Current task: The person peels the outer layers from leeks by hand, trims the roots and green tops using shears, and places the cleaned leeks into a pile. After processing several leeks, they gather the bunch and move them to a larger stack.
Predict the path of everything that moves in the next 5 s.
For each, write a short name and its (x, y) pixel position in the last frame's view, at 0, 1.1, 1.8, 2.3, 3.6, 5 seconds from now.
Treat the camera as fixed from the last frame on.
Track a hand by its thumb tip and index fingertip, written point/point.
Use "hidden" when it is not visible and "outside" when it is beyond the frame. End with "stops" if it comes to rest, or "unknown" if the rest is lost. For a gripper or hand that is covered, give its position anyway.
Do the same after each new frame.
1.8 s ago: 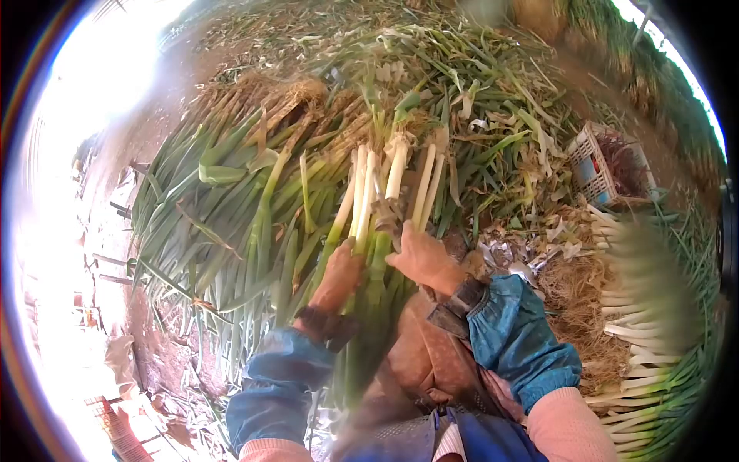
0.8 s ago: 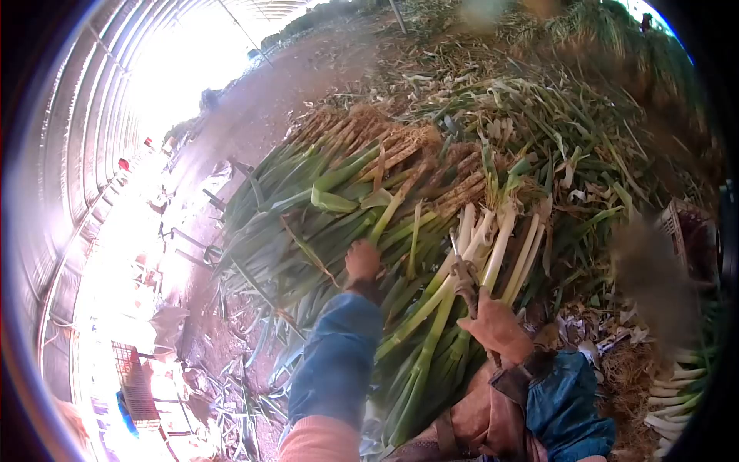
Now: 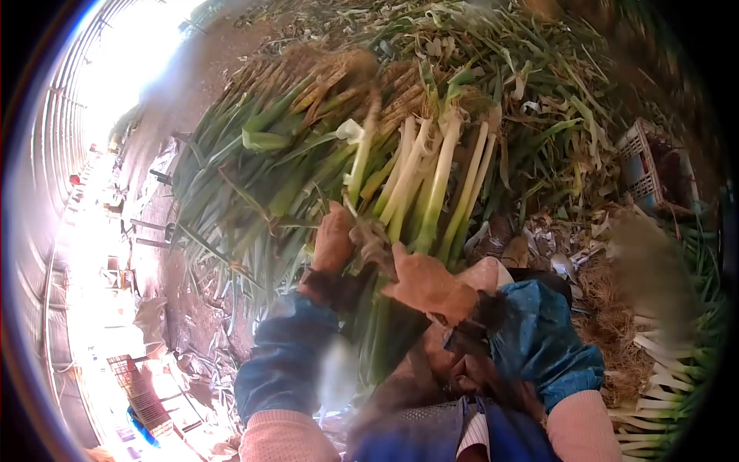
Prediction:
air peeling gun with metal nozzle: (372, 243) (410, 196) (438, 193) (435, 178) (381, 221) (364, 250)
leek: (358, 173) (382, 191) (405, 206) (406, 203) (393, 213) (393, 213)
leek: hidden hidden hidden hidden (299, 171) (332, 221)
left hand: (351, 219)/(342, 216) (375, 243)/(366, 233) (398, 273)/(389, 249) (398, 250)/(392, 234) (321, 212)/(323, 212) (339, 253)/(322, 248)
right hand: (386, 287)/(402, 259) (413, 238)/(434, 218) (436, 234)/(458, 217) (429, 222)/(452, 202) (391, 265)/(408, 241) (381, 294)/(396, 265)

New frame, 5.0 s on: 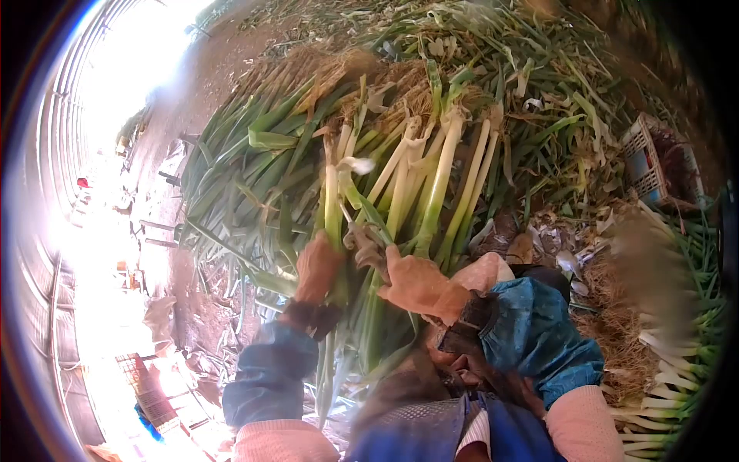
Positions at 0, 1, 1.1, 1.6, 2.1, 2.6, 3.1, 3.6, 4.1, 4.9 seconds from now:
air peeling gun with metal nozzle: (366, 245) (379, 235) (404, 202) (390, 221) (369, 243) (378, 217) (379, 212) (394, 196) (418, 179) (417, 190)
leek: (333, 214) (340, 210) (362, 192) (391, 195) (391, 195) (391, 195) (391, 195) (391, 195) hidden hidden
leek: hidden hidden (329, 191) (328, 193) (335, 190) (345, 219) (361, 232) (371, 217) (410, 175) (410, 175)
leek: hidden hidden hidden hidden hidden hidden hidden (344, 211) (336, 161) (374, 165)
left hand: (343, 248)/(327, 244) (351, 261)/(337, 240) (374, 241)/(361, 224) (322, 220)/(315, 217) (331, 218)/(322, 211) (344, 259)/(334, 250) (355, 276)/(348, 265) (367, 263)/(358, 256) (342, 188)/(332, 186) (398, 197)/(372, 186)
right hand: (383, 287)/(398, 260) (390, 274)/(408, 243) (405, 251)/(426, 223) (400, 266)/(418, 237) (379, 282)/(395, 252) (387, 260)/(404, 233) (391, 253)/(407, 222) (397, 234)/(418, 206) (421, 213)/(436, 200) (421, 228)/(436, 214)

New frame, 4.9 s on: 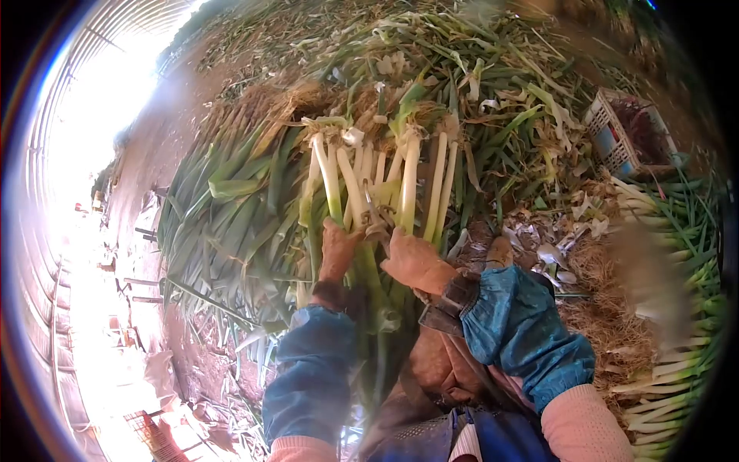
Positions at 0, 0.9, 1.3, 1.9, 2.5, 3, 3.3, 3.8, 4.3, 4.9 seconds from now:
air peeling gun with metal nozzle: (379, 222) (398, 199) (596, 231) hidden hidden hidden hidden hidden hidden hidden
leek: (334, 202) (354, 208) (348, 212) (351, 208) (349, 206) (354, 208) (354, 209) (350, 203) hidden hidden
bunch of peeled leeks: (381, 202) (381, 202) (381, 202) (381, 202) (381, 202) (381, 202) (392, 221) (381, 218) (376, 210) (360, 212)
left hand: (363, 230)/(336, 223) (384, 250)/(353, 229) (371, 248)/(366, 231) (367, 247)/(367, 228) (369, 244)/(365, 224) (374, 242)/(367, 225) (371, 237)/(368, 233) (362, 235)/(364, 226) (342, 233)/(354, 230) (325, 242)/(339, 235)
right hand: (390, 259)/(403, 242) (400, 235)/(418, 212) (589, 239)/(593, 238) (515, 207)/(518, 186) (422, 123)/(427, 119) (439, 188)/(461, 188) (420, 203)/(429, 207) (390, 208)/(399, 210) (385, 205)/(380, 199) (370, 209)/(369, 191)

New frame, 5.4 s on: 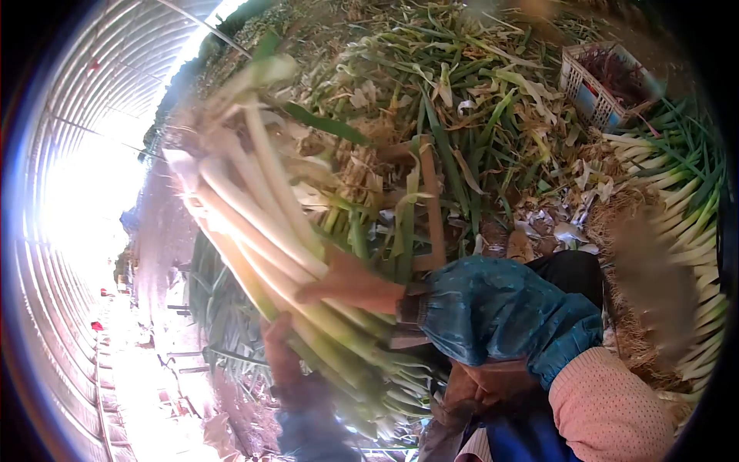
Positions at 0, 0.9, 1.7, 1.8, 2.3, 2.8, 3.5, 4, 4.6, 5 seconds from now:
bunch of peeled leeks: (283, 271) (529, 298) (541, 296) (546, 299) (542, 299) (536, 302) (536, 297) (536, 322) stops
strip of leek skin and leaf: hidden (444, 220) (444, 220) (444, 220) (467, 198) (506, 129) (519, 163) hidden hidden hidden
left hand: (287, 316)/(282, 288) (511, 338)/(493, 302) (507, 344)/(509, 302) (511, 344)/(512, 301) (509, 341)/(513, 299) (507, 356)/(498, 298) (500, 356)/(492, 289) (507, 361)/(495, 295) (506, 354)/(491, 291) (504, 356)/(491, 294)
right hand: (302, 298)/(303, 241) (603, 288)/(598, 269) (521, 50)/(521, 39) (522, 76)/(519, 61) (534, 161)/(537, 157) (580, 118)/(585, 105) (575, 96)/(579, 91) (554, 246)/(569, 237) (546, 211)/(555, 203) (574, 251)/(597, 221)

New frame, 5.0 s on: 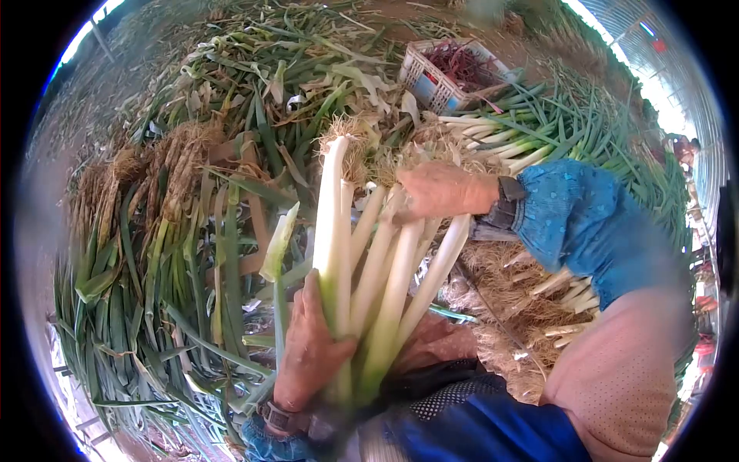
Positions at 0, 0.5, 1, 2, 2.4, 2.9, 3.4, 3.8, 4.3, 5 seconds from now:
bunch of peeled leeks: (369, 295) (366, 302) (357, 299) (352, 287) (357, 290) (350, 289) (348, 277) (359, 278) (351, 272) (349, 257)
loose green leek leaf with pale end: (275, 277) (272, 279) (268, 288) (264, 283) (265, 285) (265, 284) (266, 274) (269, 275) (266, 262) (265, 250)
left hand: (347, 335)/(310, 273) (342, 335)/(303, 271) (337, 339)/(295, 278) (336, 336)/(290, 274) (333, 333)/(291, 271) (336, 332)/(289, 271) (336, 323)/(289, 264) (337, 329)/(294, 268) (337, 323)/(290, 262) (336, 315)/(289, 253)
right hand: (399, 216)/(422, 184) (446, 102)/(451, 103) (397, 201)/(398, 193) (400, 183)/(399, 173) (410, 148)/(414, 135) (363, 192)/(365, 191) (376, 135)/(379, 135) (418, 183)/(426, 164) (428, 99)/(436, 98) (377, 163)/(378, 158)

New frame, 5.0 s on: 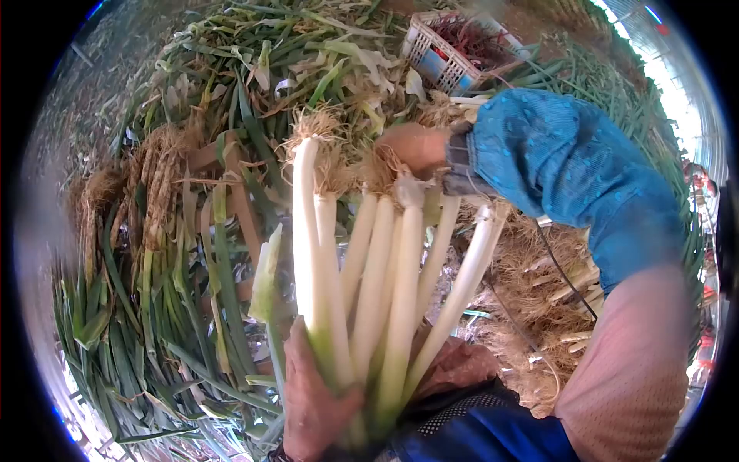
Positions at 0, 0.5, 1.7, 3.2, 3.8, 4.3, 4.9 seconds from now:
bunch of peeled leeks: (369, 318) (366, 330) (373, 330) (360, 327) (365, 349) (355, 352) (345, 354)
loose green leek leaf with pale end: (264, 319) (262, 337) (267, 336) (253, 327) (252, 346) (270, 332) (204, 251)
left hand: (360, 387)/(295, 319) (350, 395)/(286, 332) (355, 395)/(291, 331) (345, 391)/(283, 326) (348, 399)/(295, 338) (355, 392)/(297, 332) (340, 387)/(296, 327)
right hand: (390, 169)/(390, 161) (479, 139)/(479, 114) (440, 184)/(413, 153) (447, 95)/(451, 94) (365, 102)/(365, 91) (273, 318)/(256, 311) (177, 246)/(155, 232)

